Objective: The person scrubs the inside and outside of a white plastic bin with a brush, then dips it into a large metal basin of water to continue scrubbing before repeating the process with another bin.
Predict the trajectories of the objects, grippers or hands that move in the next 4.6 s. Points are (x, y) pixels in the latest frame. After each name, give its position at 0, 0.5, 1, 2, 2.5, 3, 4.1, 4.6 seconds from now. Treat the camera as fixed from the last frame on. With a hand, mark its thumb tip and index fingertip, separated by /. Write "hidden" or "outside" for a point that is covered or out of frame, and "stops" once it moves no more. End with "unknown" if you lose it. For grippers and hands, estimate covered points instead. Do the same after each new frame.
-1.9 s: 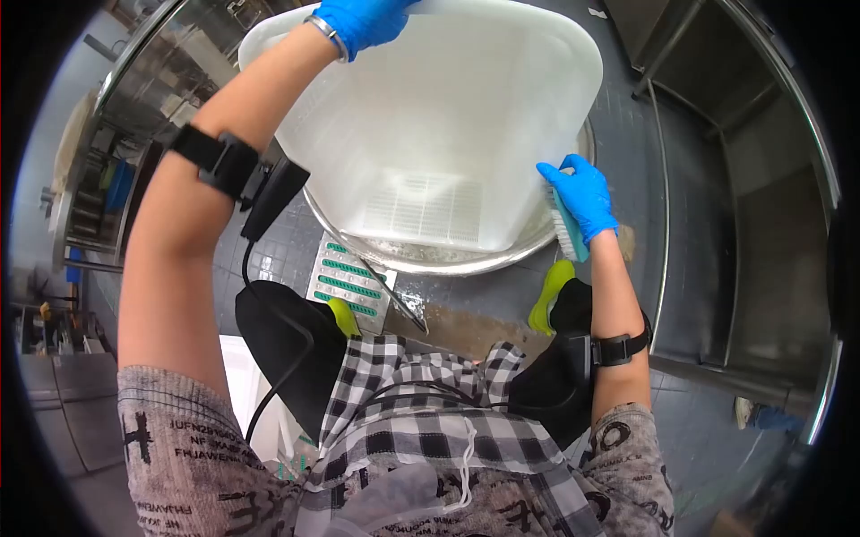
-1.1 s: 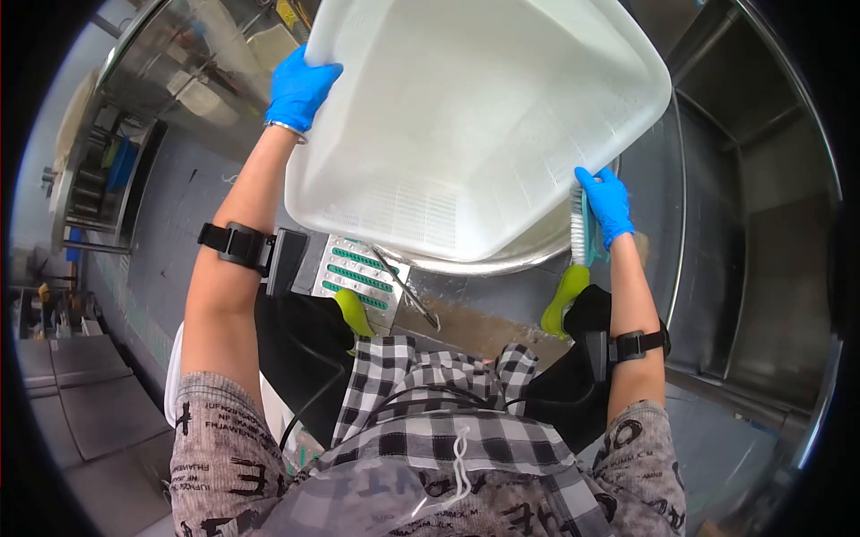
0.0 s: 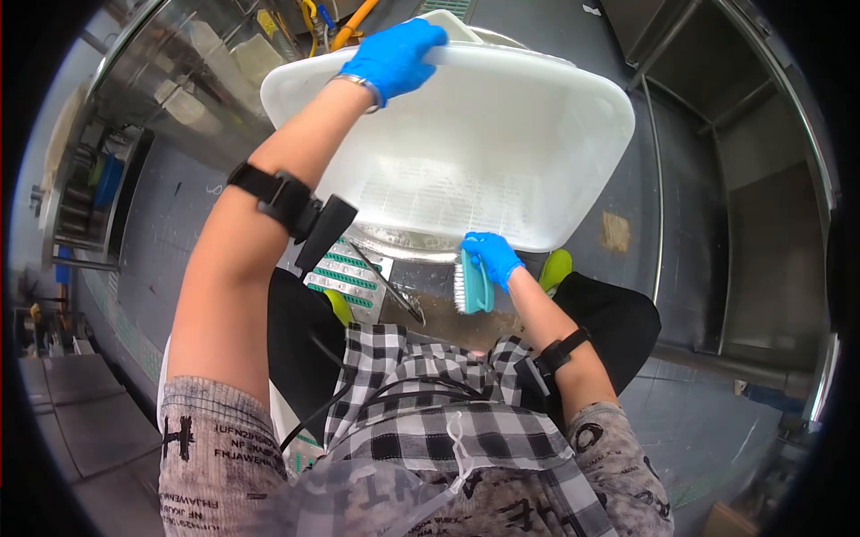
large white perforated plastic bin: (454, 145) (425, 141) (417, 126) (408, 140) (413, 134) (408, 133) stops
teal scrub brush: (473, 279) (441, 201) (472, 204) (410, 146) (375, 127) (409, 116) (408, 114) (369, 109)
left hand: (426, 64)/(434, 47) (273, 125)/(264, 119) (321, 145)/(319, 138) (321, 165)/(313, 148) (333, 163)/(326, 144) (326, 165)/(319, 146) (339, 165)/(330, 141) (335, 164)/(325, 141)
right hand: (462, 245)/(462, 247) (421, 176)/(431, 165) (467, 209)/(474, 184) (406, 158)/(416, 141) (376, 143)/(378, 126) (407, 130)/(404, 114) (403, 124)/(416, 110) (364, 121)/(366, 108)

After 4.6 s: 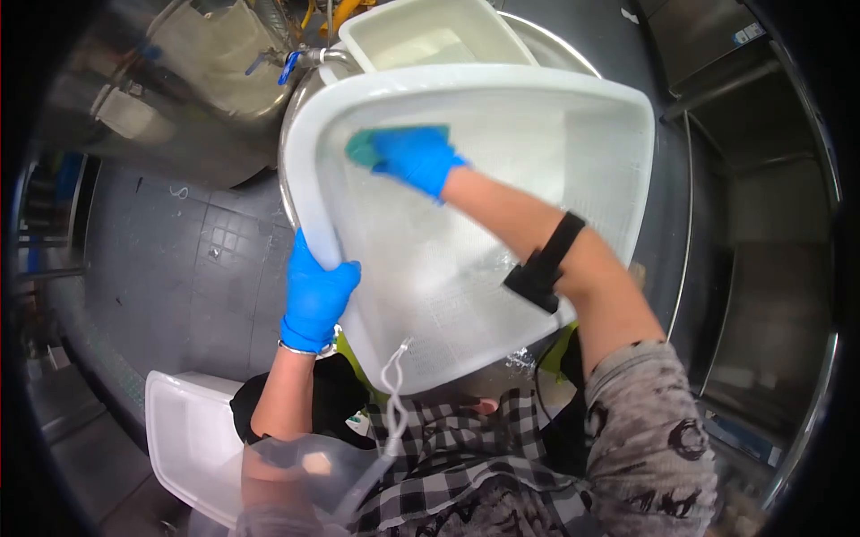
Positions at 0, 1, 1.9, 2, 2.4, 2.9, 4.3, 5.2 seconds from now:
teal scrub brush: (390, 145) (554, 124) (396, 189) (382, 151) (394, 201) (459, 251) (465, 264) (417, 254)
left hand: (356, 264)/(335, 218) (358, 268)/(339, 226) (356, 261)/(341, 218) (352, 259)/(338, 218) (348, 254)/(334, 217) (338, 254)/(325, 219) (348, 255)/(337, 221) (341, 253)/(330, 218)
right hand: (383, 165)/(385, 141) (523, 132)/(535, 117) (379, 204)/(384, 192) (369, 173)/(378, 159) (380, 216)/(390, 210) (430, 254)/(426, 256) (437, 280)/(442, 276) (405, 271)/(405, 272)

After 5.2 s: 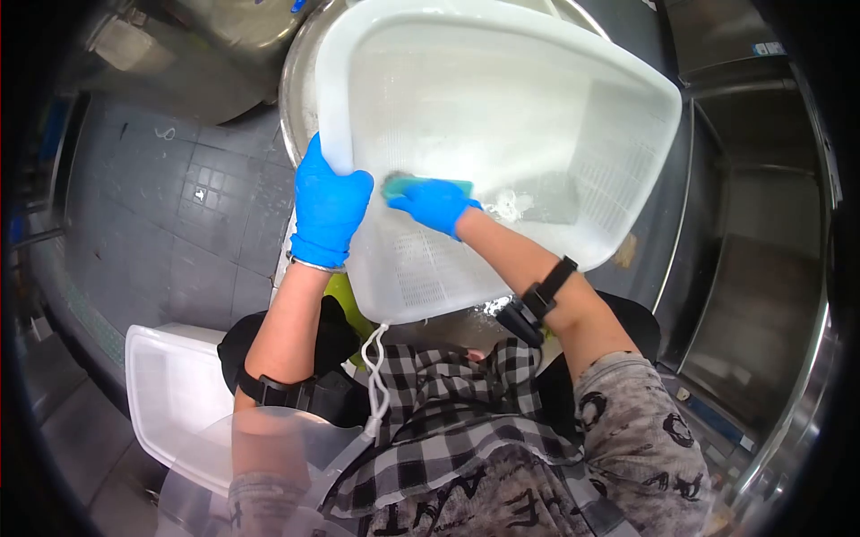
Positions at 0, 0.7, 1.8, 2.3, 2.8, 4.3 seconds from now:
teal scrub brush: (425, 191) (448, 182) (474, 160) (428, 135) (457, 90) (487, 158)
left hand: (359, 173)/(349, 136) (348, 176)/(340, 140) (365, 171)/(354, 135) (365, 170)/(354, 133) (369, 174)/(356, 141) (382, 178)/(367, 143)
right hand: (412, 207)/(410, 209) (425, 196)/(423, 196) (460, 156)/(457, 162) (418, 137)/(424, 140) (443, 87)/(460, 87) (461, 167)/(470, 165)

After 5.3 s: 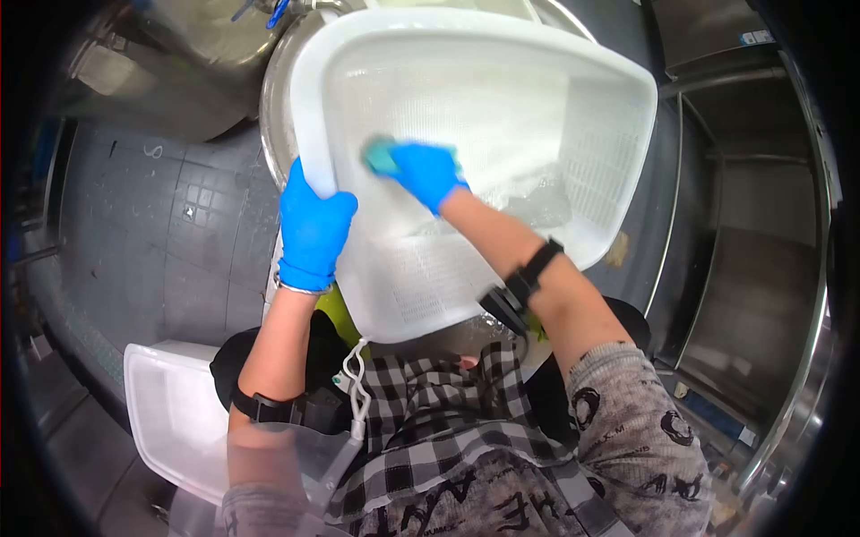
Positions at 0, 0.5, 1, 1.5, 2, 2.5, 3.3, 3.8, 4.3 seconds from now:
large white perforated plastic bin: (466, 165) (477, 169) (470, 167) (474, 165) (473, 168) (481, 169) (501, 178) (600, 201) (619, 205)
teal scrub brush: (400, 158) (415, 222) (406, 163) (421, 212) (499, 98) (494, 169) (602, 217) (670, 259) (673, 260)
left hand: (347, 197)/(332, 159) (353, 191)/(340, 153) (345, 189)/(330, 152) (347, 184)/(333, 148) (352, 189)/(340, 154) (348, 189)/(337, 152) (351, 160)/(336, 107) (504, 114)/(522, 14) (554, 135)/(575, 61)
right hand: (380, 170)/(399, 167) (392, 229)/(397, 215) (387, 188)/(399, 186) (397, 219)/(408, 212) (479, 105)/(487, 113) (479, 165)/(492, 160) (610, 189)/(603, 205) (691, 245)/(674, 250) (695, 243)/(677, 249)

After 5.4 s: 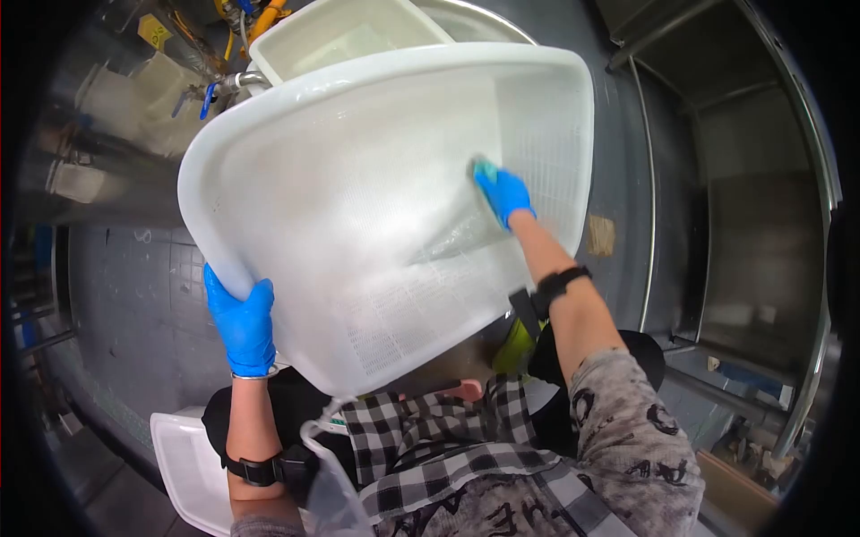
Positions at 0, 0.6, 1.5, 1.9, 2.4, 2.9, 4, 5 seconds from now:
large white perforated plastic bin: (400, 204) (398, 200) (405, 194) (395, 196) (390, 205) (389, 215) (384, 224) (375, 219)
teal scrub brush: (486, 177) (481, 189) (418, 220) (370, 227) (403, 183) (411, 170) (374, 267) (419, 217)
left hand: (262, 282)/(231, 246) (266, 281)/(233, 245) (280, 280)/(242, 243) (279, 279)/(243, 241) (282, 282)/(250, 243) (291, 281)/(262, 242) (284, 279)/(259, 247) (270, 280)/(244, 250)
right hand: (477, 170)/(490, 177) (493, 157)/(484, 176) (400, 195)/(416, 200) (346, 235)/(350, 221) (380, 196)/(382, 186) (387, 182)/(395, 176) (349, 287)/(360, 276) (393, 230)/(405, 226)

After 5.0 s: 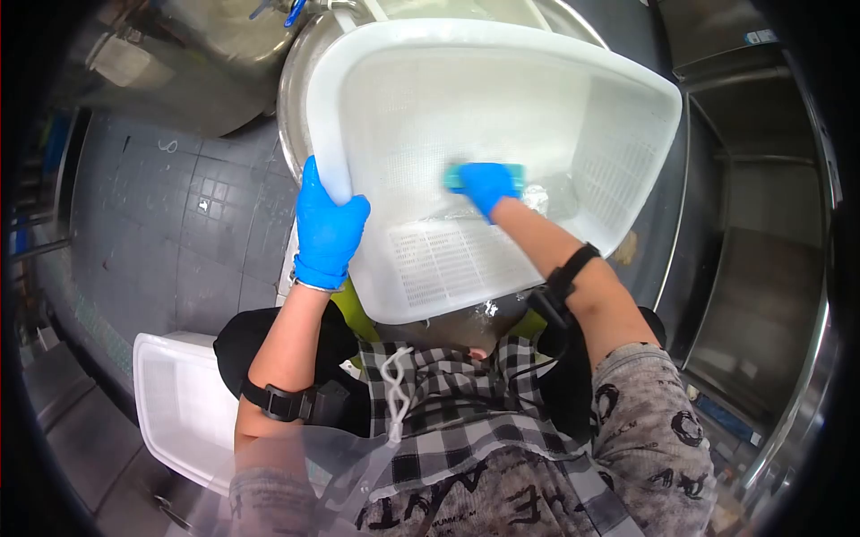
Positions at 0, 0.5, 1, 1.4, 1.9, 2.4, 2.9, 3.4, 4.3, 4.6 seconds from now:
large white perforated plastic bin: (484, 161) (497, 178) (511, 147) (538, 169) (525, 155) (557, 148) (607, 121) (553, 118) (513, 144) (517, 129)
teal scrub brush: (481, 179) (634, 213) (673, 221) (688, 235) (681, 252) (685, 248) (677, 249) (569, 238) (486, 160) (480, 172)
left hand: (355, 193)/(334, 155) (362, 167)/(344, 137) (393, 139)/(378, 117) (518, 277)/(519, 239) (426, 71)/(413, 23) outside outside (399, 18)/(417, 1) (361, 93)/(383, 77) (359, 108)/(386, 78)
right hand: (454, 184)/(464, 183) (633, 188)/(636, 196) (686, 200)/(679, 206) (705, 218)/(694, 222) (696, 236)/(688, 237) (701, 232)/(692, 232) (696, 232)/(685, 231) (558, 230)/(564, 220) (484, 144)/(489, 126) (473, 159)/(479, 149)

